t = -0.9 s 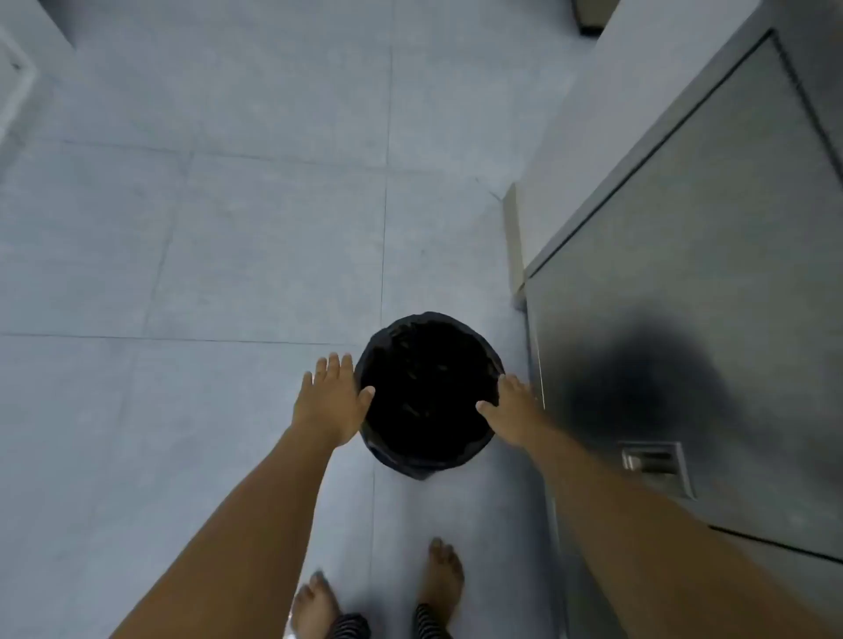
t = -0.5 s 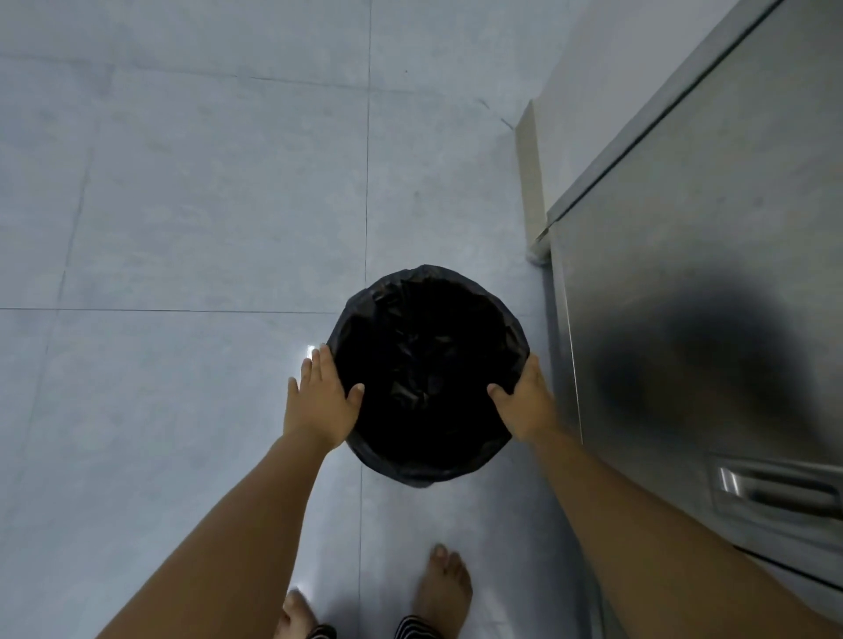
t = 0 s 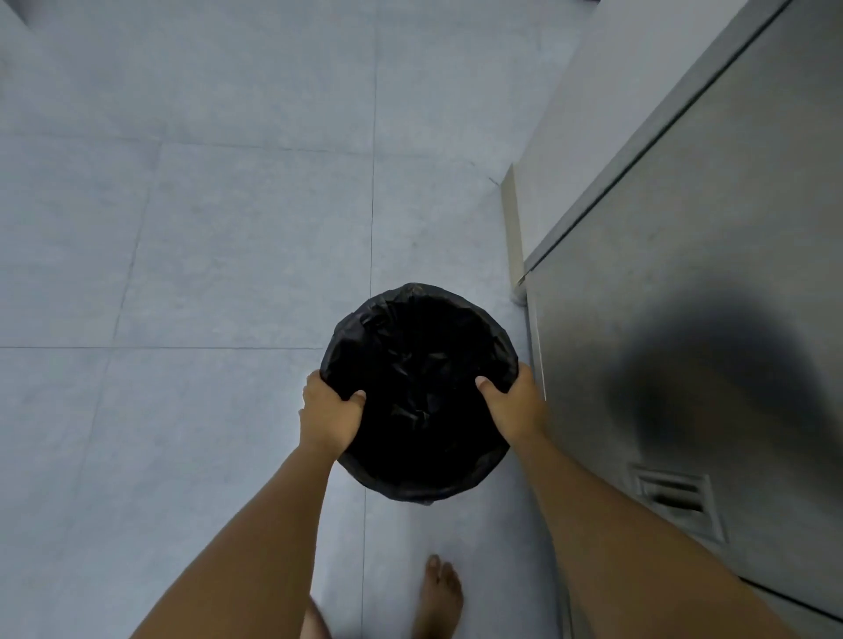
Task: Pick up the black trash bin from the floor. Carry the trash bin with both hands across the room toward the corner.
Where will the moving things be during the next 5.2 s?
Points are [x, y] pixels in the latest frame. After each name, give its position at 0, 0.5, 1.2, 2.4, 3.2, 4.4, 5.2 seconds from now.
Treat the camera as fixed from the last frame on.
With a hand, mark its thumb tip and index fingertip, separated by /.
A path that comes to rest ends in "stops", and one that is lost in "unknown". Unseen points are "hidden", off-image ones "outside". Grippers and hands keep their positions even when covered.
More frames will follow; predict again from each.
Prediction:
black trash bin with liner: [420, 391] [463, 296] outside outside outside outside outside
left hand: [364, 392]/[331, 379] [310, 262]/[238, 246] outside outside outside outside outside
right hand: [478, 376]/[504, 368] [614, 225]/[644, 230] outside outside outside outside outside

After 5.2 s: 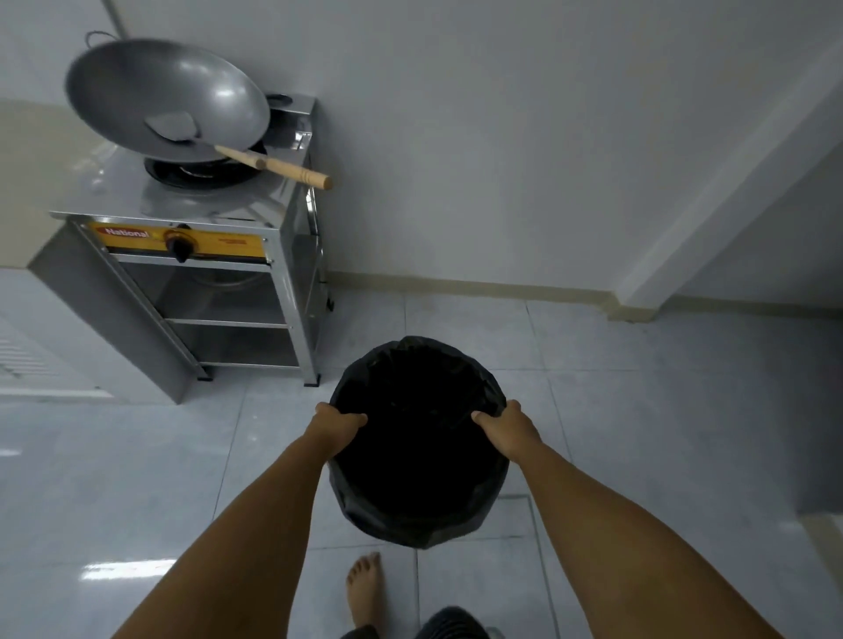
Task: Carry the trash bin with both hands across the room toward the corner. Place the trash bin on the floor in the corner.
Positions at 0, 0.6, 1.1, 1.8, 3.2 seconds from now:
black trash bin with liner: [418, 439] [410, 321] [391, 338] [388, 338] [389, 266]
left hand: [368, 418]/[336, 414] [379, 313]/[360, 318] [364, 333]/[350, 338] [361, 336]/[346, 329] [365, 273]/[346, 267]
right hand: [471, 412]/[503, 410] [443, 306]/[460, 307] [418, 328]/[429, 325] [412, 338]/[431, 328] [394, 273]/[395, 264]

